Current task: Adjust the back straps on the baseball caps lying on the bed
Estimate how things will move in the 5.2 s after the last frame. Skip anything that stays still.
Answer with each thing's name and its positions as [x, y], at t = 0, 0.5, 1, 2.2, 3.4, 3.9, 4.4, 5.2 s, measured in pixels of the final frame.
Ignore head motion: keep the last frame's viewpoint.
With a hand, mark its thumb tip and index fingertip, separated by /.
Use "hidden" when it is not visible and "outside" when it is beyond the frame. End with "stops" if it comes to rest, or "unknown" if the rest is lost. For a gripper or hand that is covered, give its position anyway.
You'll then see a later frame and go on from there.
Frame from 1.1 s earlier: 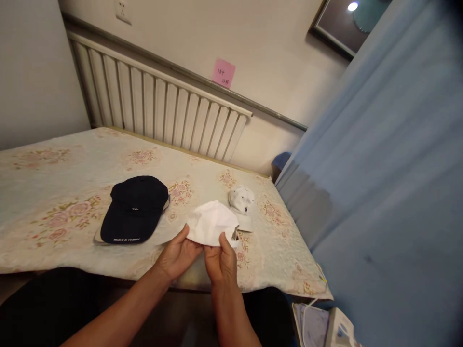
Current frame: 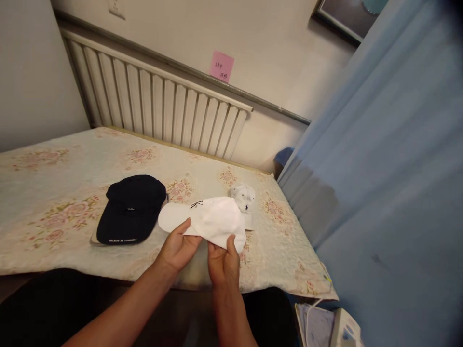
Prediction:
white baseball cap with black GK logo: [208, 220] [217, 221] [221, 217] [201, 224] [197, 243] [197, 244] [198, 248] [191, 234]
left hand: [193, 218]/[198, 207] [205, 220]/[208, 209] [209, 219]/[205, 202] [187, 224]/[187, 208] [172, 221]/[193, 222] [177, 224]/[198, 228] [179, 225]/[197, 229] [176, 224]/[191, 227]
right hand: [234, 231]/[232, 221] [234, 229]/[232, 219] [237, 227]/[235, 217] [214, 230]/[210, 220] [222, 232]/[207, 230] [222, 235]/[205, 233] [228, 234]/[208, 232] [215, 244]/[209, 236]

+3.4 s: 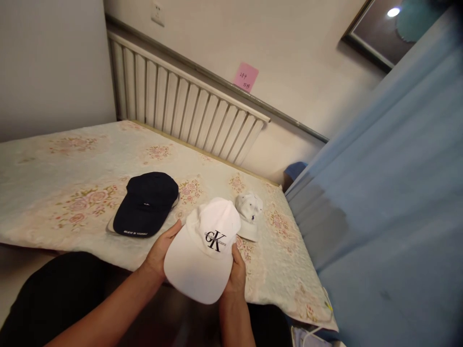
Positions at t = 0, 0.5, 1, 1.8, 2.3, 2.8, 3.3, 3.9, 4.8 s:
white baseball cap with black GK logo: [206, 248] [206, 249] [206, 253] [200, 237] [204, 233] [216, 222] [218, 235] stops
left hand: [187, 223]/[205, 226] [191, 226]/[208, 232] [192, 227]/[207, 233] [187, 224]/[200, 229] [188, 226]/[199, 226] [209, 221]/[220, 221] [183, 223]/[174, 219] [186, 233]/[183, 230] [175, 223]/[180, 232]
right hand: [231, 241]/[216, 236] [232, 244]/[215, 239] [237, 244]/[217, 238] [223, 251]/[217, 241] [231, 251]/[228, 245] [222, 257]/[224, 245] [238, 257]/[241, 247] [239, 259]/[243, 248] [241, 262]/[245, 251]

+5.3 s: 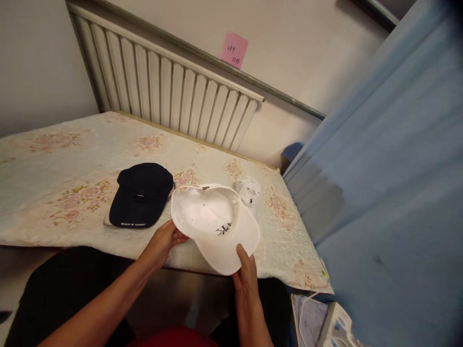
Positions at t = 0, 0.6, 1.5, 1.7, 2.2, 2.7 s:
left hand: [183, 219]/[189, 221] [186, 218]/[189, 216] [189, 247]/[188, 259] [188, 238]/[193, 234] [183, 222]/[189, 214] [182, 223]/[188, 214]
right hand: [240, 244]/[243, 232] [231, 247]/[230, 240] [238, 246]/[237, 238] [240, 247]/[240, 238] [243, 246]/[246, 236] [243, 247]/[245, 236]

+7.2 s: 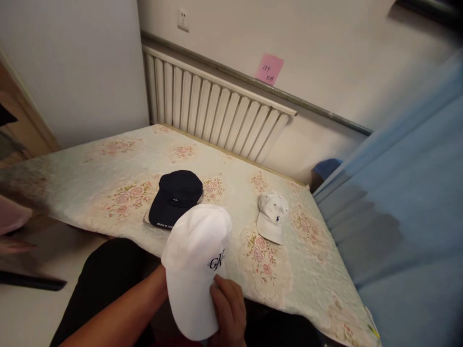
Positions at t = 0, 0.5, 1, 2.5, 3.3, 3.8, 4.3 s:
white baseball cap with black GK logo: [197, 262] [202, 258] [209, 245] [224, 260] [223, 261] [225, 260] [227, 254]
right hand: [215, 305]/[213, 287] [223, 294]/[224, 279] [233, 286]/[229, 271] [263, 276]/[263, 263] [264, 276]/[262, 262] [261, 277]/[259, 266] [256, 278]/[253, 267]

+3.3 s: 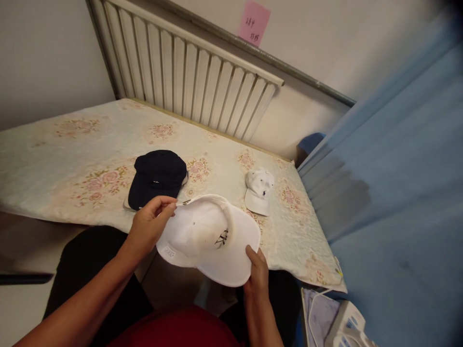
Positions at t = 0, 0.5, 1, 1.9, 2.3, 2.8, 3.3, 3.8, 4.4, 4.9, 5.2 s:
white baseball cap with black GK logo: [210, 236] [212, 235] [214, 230] [220, 221] [217, 223] [217, 230] [214, 230] [215, 234] [216, 238] stops
left hand: [176, 204]/[176, 203] [174, 204]/[175, 203] [172, 203]/[174, 203] [207, 237]/[208, 232] [201, 232]/[202, 226] [198, 231]/[199, 226] unknown
right hand: [249, 245]/[249, 234] [248, 246]/[245, 237] [243, 248]/[240, 239] [228, 255]/[233, 239] [229, 253]/[233, 238] [234, 248]/[232, 240] [236, 246]/[232, 243] [237, 245]/[233, 250] [238, 245]/[234, 252] [240, 245]/[236, 246] [245, 242]/[244, 241]

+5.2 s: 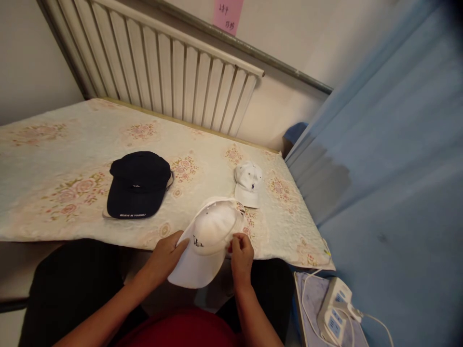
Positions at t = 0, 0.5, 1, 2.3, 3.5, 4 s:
white baseball cap with black GK logo: [207, 240] [206, 239] [207, 236] [207, 234] [214, 224] [213, 222]
left hand: [190, 238]/[189, 246] [193, 237]/[191, 245] [196, 238]/[193, 244] [185, 249]/[190, 248] [191, 259]/[208, 244] [191, 255]/[208, 239]
right hand: [235, 238]/[234, 237] [219, 232]/[219, 231] [213, 225]/[214, 224] [203, 228]/[204, 226] [214, 234]/[217, 216] [215, 234]/[214, 214]

